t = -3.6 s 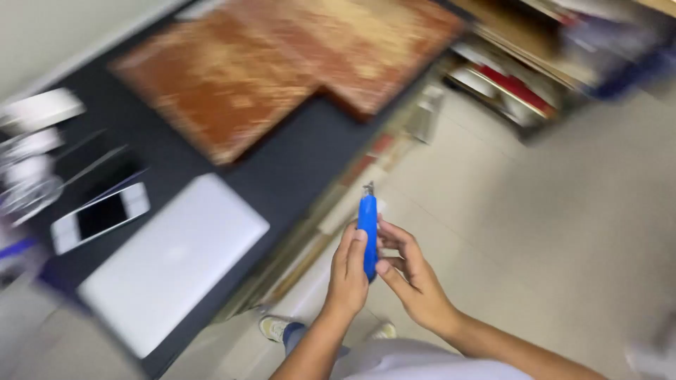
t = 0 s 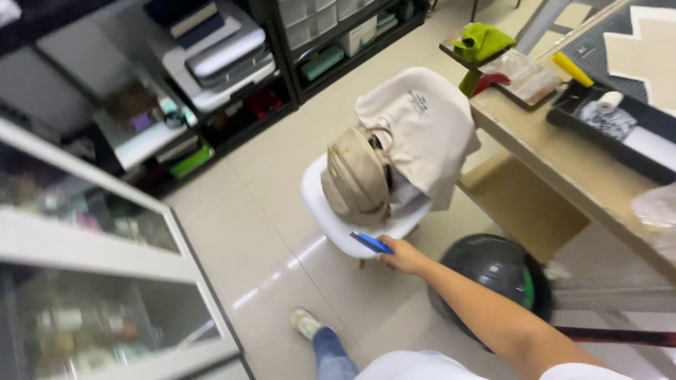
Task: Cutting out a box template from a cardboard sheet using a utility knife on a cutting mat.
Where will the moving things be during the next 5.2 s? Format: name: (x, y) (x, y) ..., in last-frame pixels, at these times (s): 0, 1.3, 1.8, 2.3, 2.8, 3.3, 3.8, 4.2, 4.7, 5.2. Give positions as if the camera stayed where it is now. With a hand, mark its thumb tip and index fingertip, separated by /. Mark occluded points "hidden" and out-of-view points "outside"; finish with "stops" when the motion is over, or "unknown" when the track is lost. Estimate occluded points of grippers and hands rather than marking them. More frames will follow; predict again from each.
blue utility knife: (372, 244) (390, 3) outside (572, 11) (626, 6) (641, 9) (640, 13) stops
cross-shaped cardboard box template: (650, 53) (650, 53) (650, 53) (650, 53) (650, 53) outside outside stops
right hand: (380, 259)/(377, 250) outside/(396, 5) outside (576, 5)/(571, 17) outside/(630, 12) (636, 4)/(654, 14) (633, 10)/(653, 17) stops

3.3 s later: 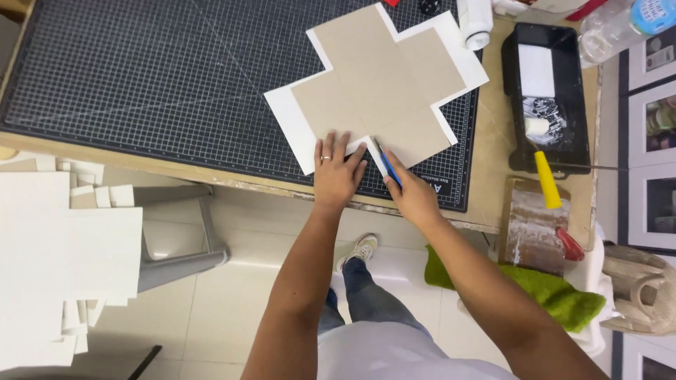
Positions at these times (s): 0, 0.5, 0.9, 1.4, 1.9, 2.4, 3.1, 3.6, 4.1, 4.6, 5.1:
blue utility knife: (389, 168) (384, 165) (383, 164) (383, 164) (382, 164) (380, 162) (384, 169) (394, 182) (404, 198) (443, 180) (439, 152)
cross-shaped cardboard box template: (375, 90) (375, 89) (373, 90) (375, 89) (374, 90) (372, 88) (373, 88) (373, 87) (373, 86) (374, 87) (361, 99)
left hand: (366, 161)/(364, 145) (366, 158)/(364, 142) (364, 159)/(363, 143) (364, 160)/(363, 143) (364, 159)/(363, 143) (364, 160)/(363, 144) (364, 159)/(363, 143) (363, 158)/(362, 142) (363, 158)/(362, 142) (345, 124)/(338, 110) (318, 134)/(300, 111)
right hand: (386, 178)/(386, 149) (383, 177)/(383, 147) (382, 177)/(382, 148) (384, 177)/(383, 147) (382, 178)/(382, 148) (383, 177)/(381, 148) (390, 189)/(386, 161) (398, 204)/(394, 175) (408, 220)/(402, 190) (439, 179)/(441, 171) (436, 151)/(437, 151)

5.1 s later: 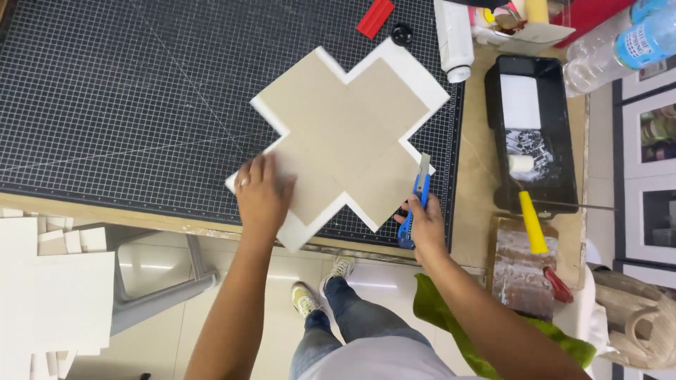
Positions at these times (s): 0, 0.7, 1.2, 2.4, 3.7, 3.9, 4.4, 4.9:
blue utility knife: (418, 197) (416, 133) (397, 159) (392, 160) (405, 209) (409, 217) (429, 235) (408, 167)
cross-shaped cardboard box template: (339, 138) (324, 109) stops
left hand: (293, 180)/(273, 156) (343, 209)/(328, 189) (370, 159)/(368, 142) (376, 160)/(368, 142) (375, 160)/(368, 143) (375, 161)/(367, 143) (355, 151)/(351, 139) (280, 117)/(264, 95)
right hand: (415, 198)/(417, 194) (408, 143)/(415, 132) (393, 174)/(397, 144) (390, 172)/(388, 142) (407, 225)/(405, 194) (412, 237)/(409, 207) (427, 250)/(426, 215) (404, 164)/(422, 148)

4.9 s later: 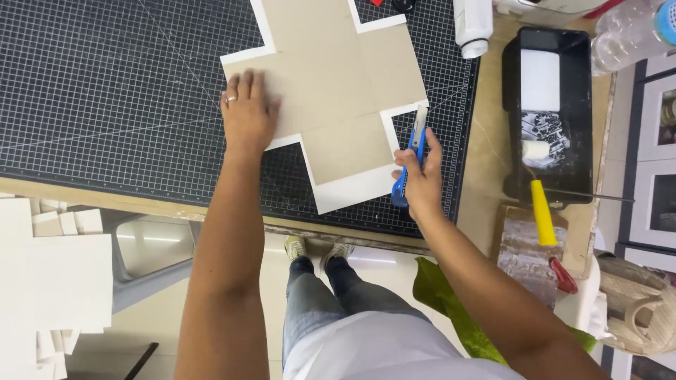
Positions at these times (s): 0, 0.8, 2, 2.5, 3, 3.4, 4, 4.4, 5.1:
blue utility knife: (413, 153) (423, 123) (355, 173) (354, 173) (354, 174) (358, 178) (372, 192) (386, 201) (395, 212)
left hand: (276, 96)/(258, 71) (363, 200)/(351, 176) (321, 153)/(318, 145) (321, 154)/(318, 145) (326, 154)/(317, 145) stops
right hand: (409, 150)/(429, 132) (421, 122)/(438, 102) (357, 186)/(347, 158) (357, 186)/(347, 158) (362, 184)/(349, 160) (369, 193)/(357, 168) (381, 206)/(371, 181) (394, 217)/(383, 190) (397, 227)/(387, 194)

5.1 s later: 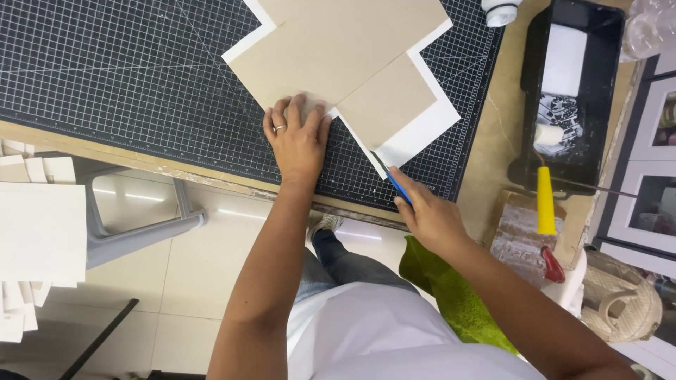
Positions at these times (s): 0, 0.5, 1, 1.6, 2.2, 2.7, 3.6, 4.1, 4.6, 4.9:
blue utility knife: (397, 185) (384, 173) (390, 177) (400, 190) (456, 204) (452, 206) (470, 104) (447, 70) (457, 69) (482, 83)
cross-shaped cardboard box template: (339, 42) (338, 43) (338, 44) (337, 44) (342, 42) (340, 37) (339, 31) (347, 20) (344, 28) (346, 30)
thin white paper strip: hidden hidden hidden hidden hidden hidden hidden (470, 25) (480, 23) (506, 22)
left hand: (328, 118)/(320, 107) (336, 121)/(320, 107) (349, 127)/(320, 107) (349, 127)/(320, 106) (350, 127)/(320, 105) (352, 125)/(319, 102) (326, 96)/(314, 63) (373, 99)/(379, 74) (375, 98)/(377, 76) (405, 107)/(417, 82)
right hand: (397, 201)/(390, 165) (387, 188)/(381, 157) (395, 193)/(386, 162) (408, 213)/(398, 180) (457, 208)/(458, 178) (452, 214)/(458, 174) (446, 109)/(461, 108) (438, 86)/(448, 64) (453, 85)/(463, 59) (465, 93)/(483, 80)

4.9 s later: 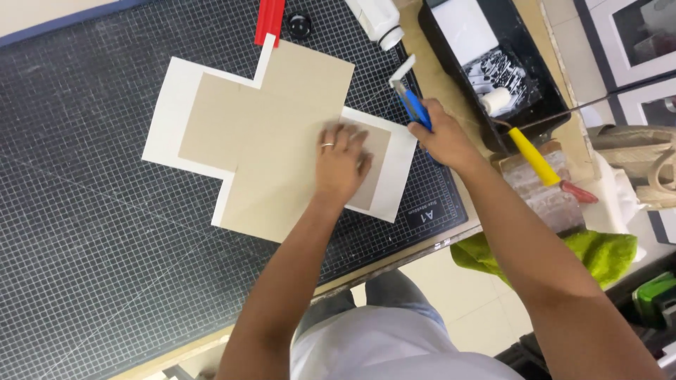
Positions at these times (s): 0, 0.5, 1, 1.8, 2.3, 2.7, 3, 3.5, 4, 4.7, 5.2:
blue utility knife: (416, 109) (433, 143) (447, 151) (372, 139) (372, 140) (379, 143) (390, 148) (382, 135) (400, 116) (367, 181) (366, 177)
cross-shaped cardboard box template: (284, 139) (275, 148) (276, 150) (276, 152) (276, 153) (276, 154) (277, 153) (276, 152) (275, 152) (274, 190) (275, 190)
thin white paper strip: (402, 70) (425, 90) (421, 97) stops
left hand: (369, 158)/(365, 136) (378, 154)/(376, 138) (398, 113)/(408, 100) (347, 154)/(341, 144) (347, 154)/(341, 143) (356, 150)/(341, 143) (356, 150)/(340, 142) (357, 150)/(340, 142) (376, 154)/(368, 142) (346, 211)/(326, 198) (348, 211)/(327, 198)
right hand: (409, 126)/(415, 104) (430, 140)/(430, 125) (446, 166)/(443, 139) (388, 152)/(367, 132) (388, 151)/(366, 132) (394, 151)/(369, 133) (406, 158)/(380, 138) (400, 149)/(376, 127) (409, 136)/(394, 103) (387, 181)/(365, 184) (387, 172)/(366, 178)

